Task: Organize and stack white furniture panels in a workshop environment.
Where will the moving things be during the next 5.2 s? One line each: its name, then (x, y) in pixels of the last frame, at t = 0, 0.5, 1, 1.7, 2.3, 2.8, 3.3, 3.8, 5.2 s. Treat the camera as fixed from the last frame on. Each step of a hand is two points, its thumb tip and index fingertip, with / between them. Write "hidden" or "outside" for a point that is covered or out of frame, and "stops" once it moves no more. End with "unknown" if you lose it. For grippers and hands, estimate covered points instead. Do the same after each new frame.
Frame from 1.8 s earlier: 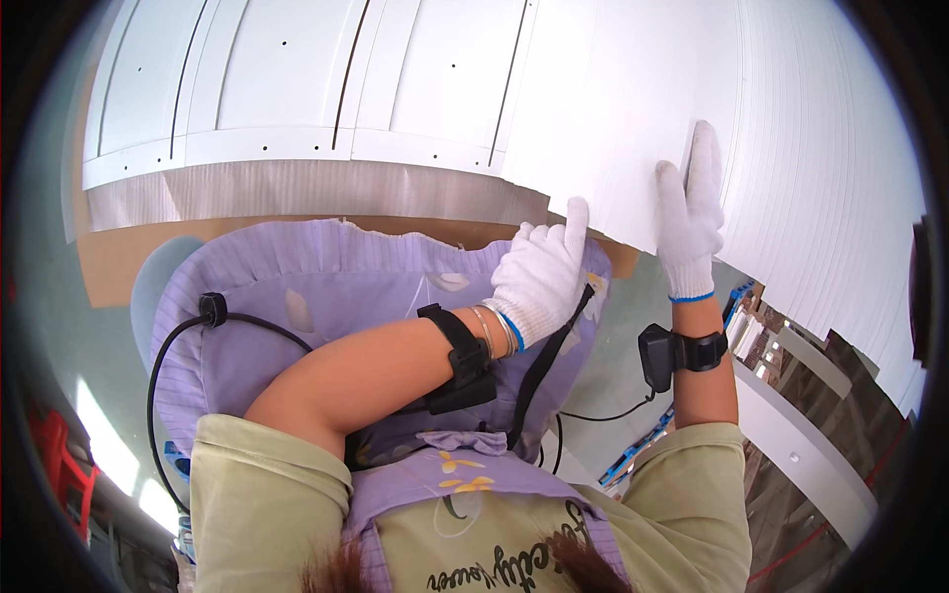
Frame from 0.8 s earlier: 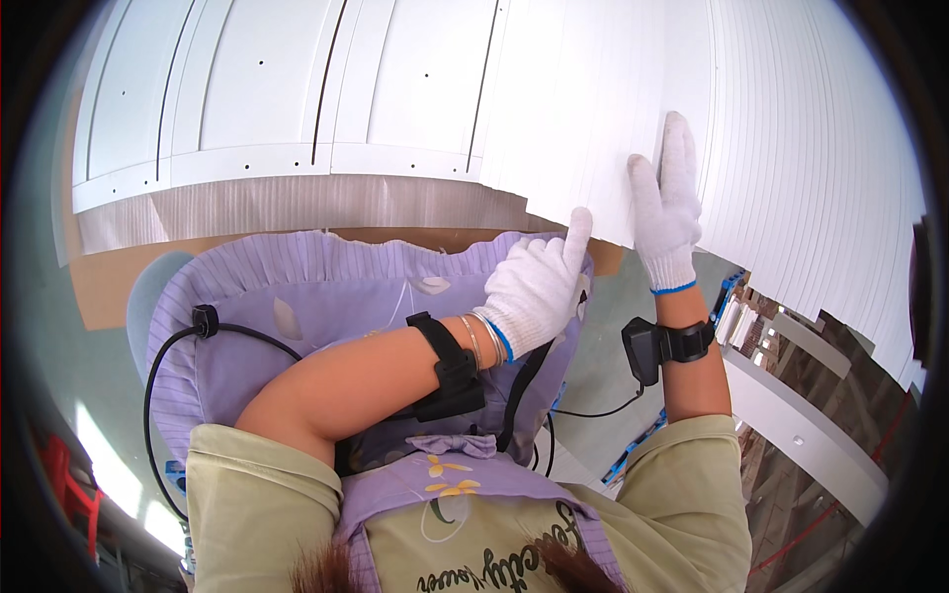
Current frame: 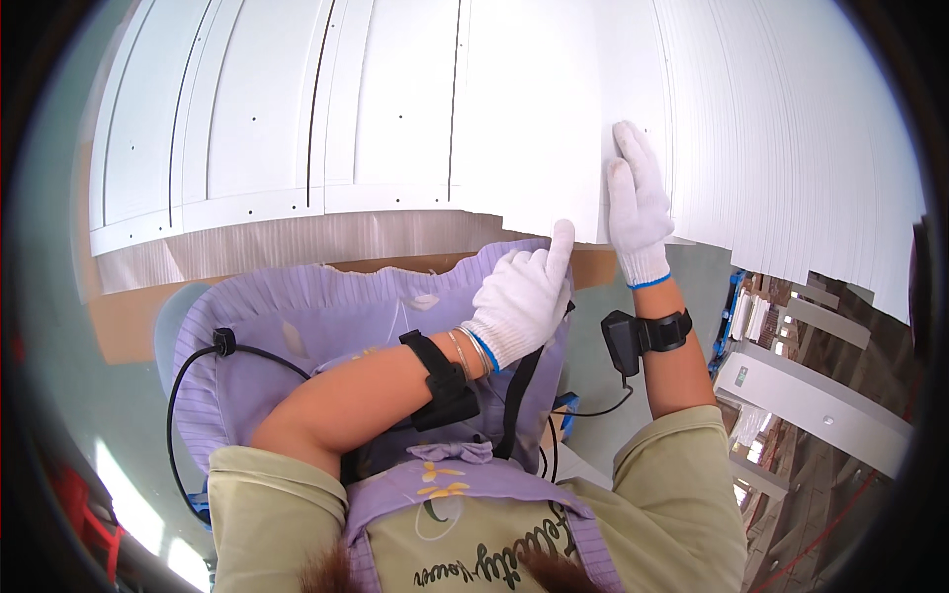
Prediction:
white grooved furniture panel: (633, 59) (633, 59) (633, 59) (631, 97) (624, 89) (622, 85) (614, 53) (596, 44) (628, 79)
left hand: (563, 292)/(557, 225) (545, 284)/(556, 220) (563, 254)/(546, 223) (550, 192)/(525, 193) (563, 190)/(523, 189) (562, 180)/(521, 183) (568, 120)/(549, 133) (565, 113)/(543, 122) (610, 171)/(551, 199)
right hand: (615, 166)/(628, 132) (612, 251)/(638, 207) (621, 256)/(652, 229) (652, 244)/(643, 233) (626, 255)/(621, 241) (619, 255)/(627, 238) (597, 252)/(618, 228) (573, 224)/(582, 195) (614, 233)/(628, 223)

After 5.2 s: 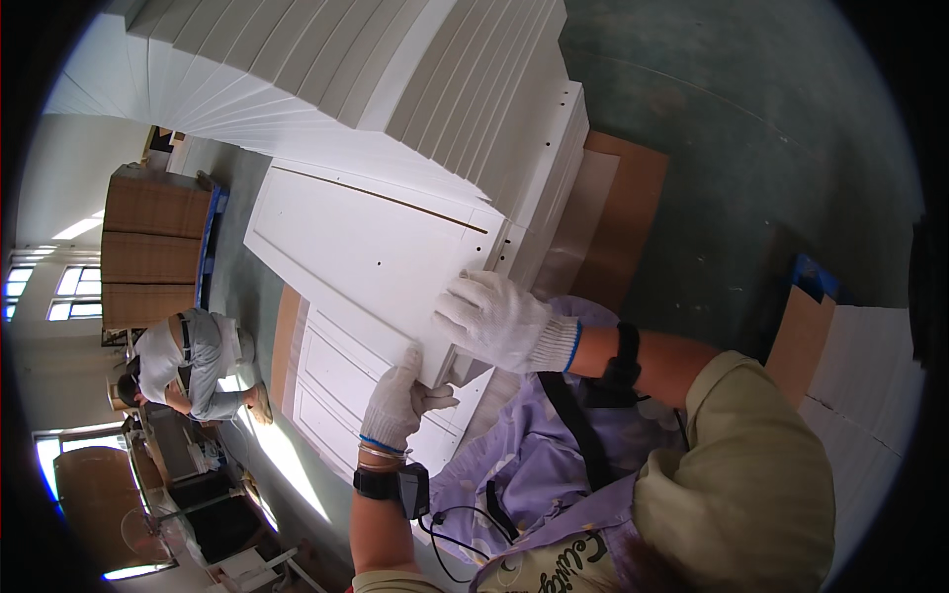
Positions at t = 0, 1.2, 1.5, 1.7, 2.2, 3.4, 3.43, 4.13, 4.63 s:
white grooved furniture panel: (368, 252) (371, 256) (371, 252) (380, 251) (380, 258) (361, 226) (362, 223) (362, 212) (362, 212)
left hand: (406, 346)/(442, 365) (395, 346)/(400, 388) (332, 323)/(334, 324) (330, 299)/(338, 294) (322, 295)/(329, 287) (360, 280)/(362, 286) (369, 279)/(369, 286) (466, 334)/(447, 336) (489, 373)/(462, 345)
right hand: (465, 334)/(457, 320) (460, 329)/(448, 319) (460, 337)/(440, 318) (461, 333)/(441, 315) (462, 333)/(449, 320) (488, 320)/(457, 294) (491, 317)/(460, 289) (498, 301)/(457, 281) (492, 298)/(447, 281)

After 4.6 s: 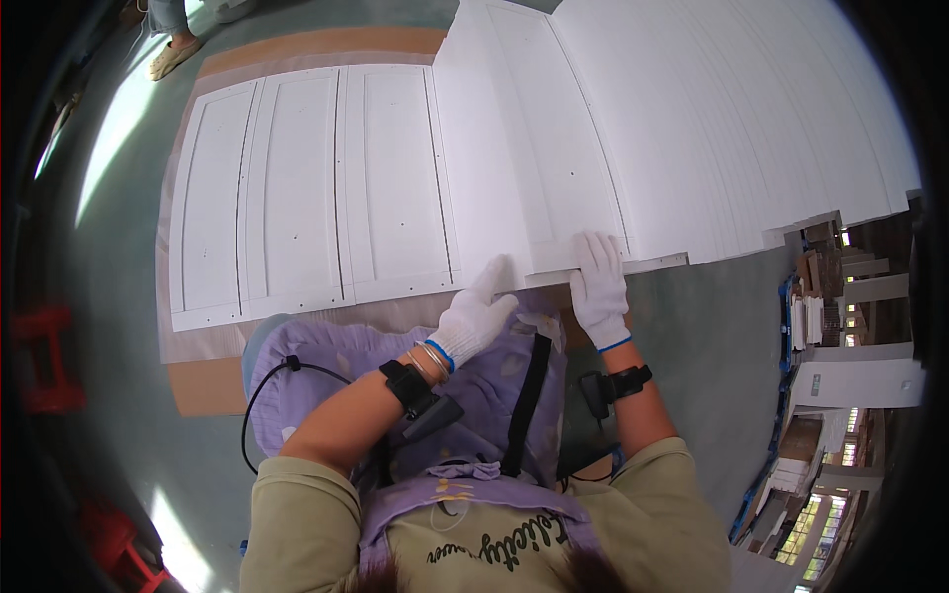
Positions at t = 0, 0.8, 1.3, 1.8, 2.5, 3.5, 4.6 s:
left hand: (514, 301)/(495, 260) (387, 297)/(382, 279) (365, 331)/(362, 323) (210, 438)/(223, 439) unknown
right hand: (576, 272)/(583, 234) (516, 243)/(531, 201) (532, 255)/(548, 205) (545, 263)/(540, 219) (630, 316)/(637, 320) (94, 113)/(108, 114) unknown

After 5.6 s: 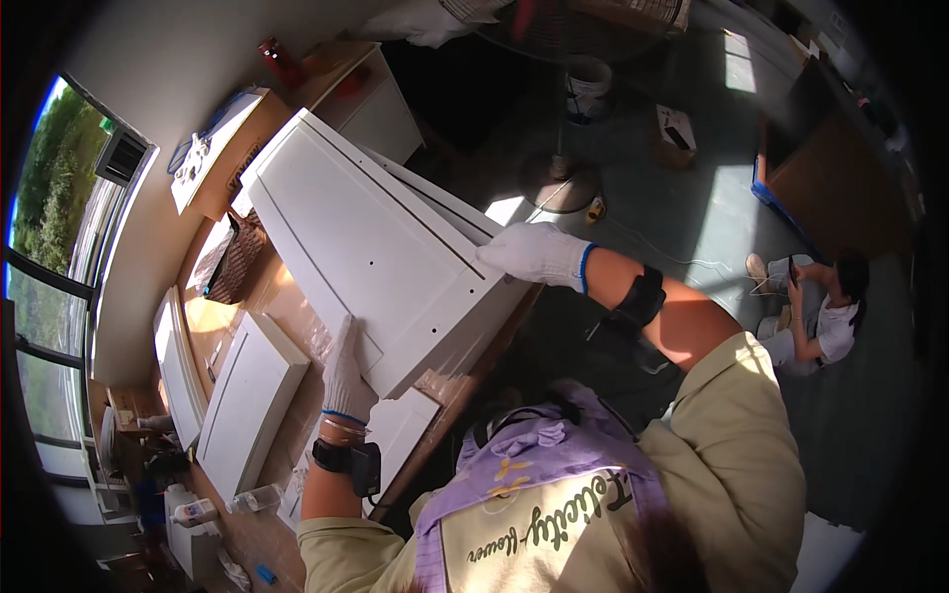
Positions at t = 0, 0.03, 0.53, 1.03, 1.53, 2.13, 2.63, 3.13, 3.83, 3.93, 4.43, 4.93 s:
bundle of white furniture panels: (363, 245) (359, 247) (387, 261) (458, 299) (461, 245) (461, 233) (462, 230) (463, 217) (688, 369) (729, 407) (755, 515) (750, 545)
left hand: (354, 314)/(369, 314) (348, 319)/(363, 318) (425, 372)/(448, 372) (291, 262)/(269, 255) (252, 253)/(276, 259) unknown
right hand: (490, 243)/(506, 258) (488, 248)/(499, 269) (532, 322)/(514, 321) (683, 296)/(655, 299) (714, 230)/(693, 237) (683, 232)/(688, 243) (666, 249)/(667, 246) (664, 252)/(657, 243) (763, 475)/(758, 466) (764, 511)/(751, 492) outside outside

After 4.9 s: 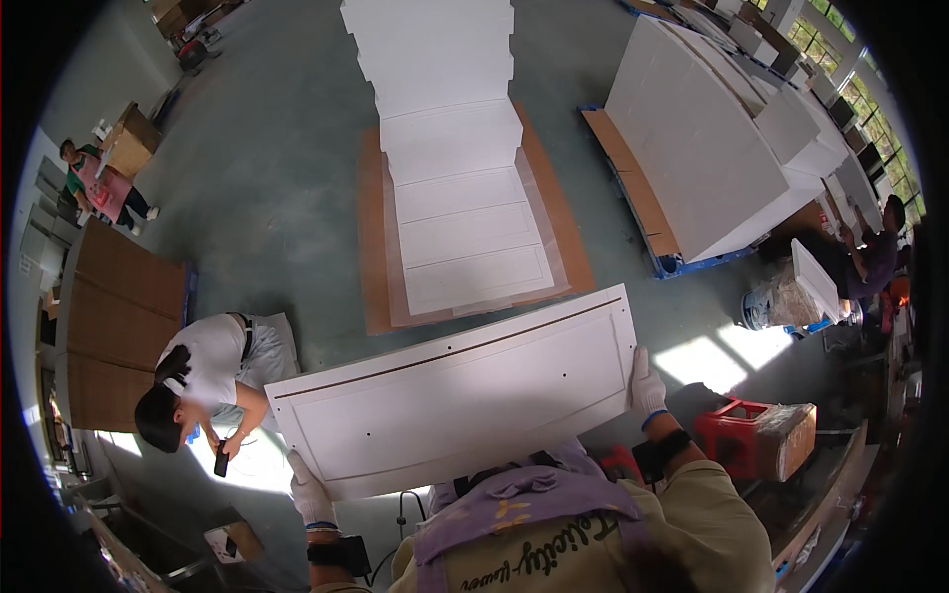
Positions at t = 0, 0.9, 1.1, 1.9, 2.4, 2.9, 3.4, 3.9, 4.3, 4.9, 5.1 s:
bundle of white furniture panels: (464, 397) (467, 238) (456, 198) (458, 151) (457, 150) (462, 151) (459, 143) (451, 120) stops
left hand: (285, 455)/(311, 459) (323, 282)/(337, 310) (317, 237)/(332, 270) (360, 174)/(367, 203) (369, 170)/(375, 190) (413, 164)/(417, 171) (412, 161)/(412, 168) (393, 136)/(391, 145) stops
right hand: (641, 348)/(635, 372) (601, 209)/(612, 219) (593, 165)/(607, 198) (541, 133)/(557, 153) (539, 148)/(546, 134) (545, 152)/(556, 142) (534, 141)/(527, 149) (510, 122)/(508, 126) (503, 122)/(502, 130) stops

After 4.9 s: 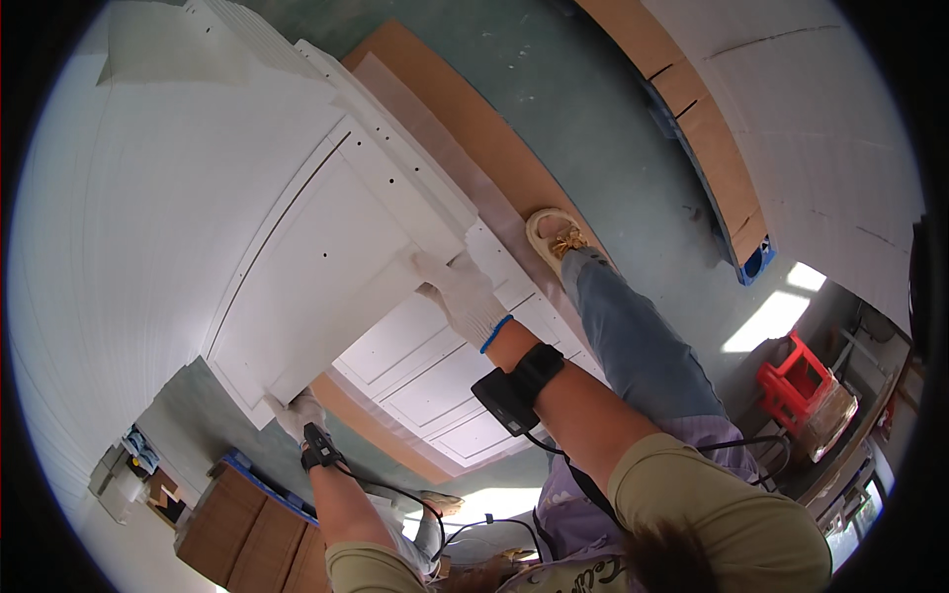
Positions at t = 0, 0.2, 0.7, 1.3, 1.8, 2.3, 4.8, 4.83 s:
bundle of white furniture panels: (304, 274) (302, 275) (302, 270) (306, 271) (301, 286) (310, 268) (305, 231) (305, 231)
left hand: (264, 393)/(271, 378) (263, 393)/(270, 378) (263, 389)/(275, 375) (269, 388)/(283, 376) (276, 385)/(297, 379) (257, 408)/(273, 414) (453, 414)/(448, 399) (460, 422)/(457, 407)
right hand: (415, 256)/(416, 241) (414, 256)/(415, 242) (411, 254)/(433, 278) (422, 246)/(444, 272) (455, 226)/(492, 212) (467, 181)/(474, 174) (482, 123)/(501, 148) (491, 120)/(508, 153)

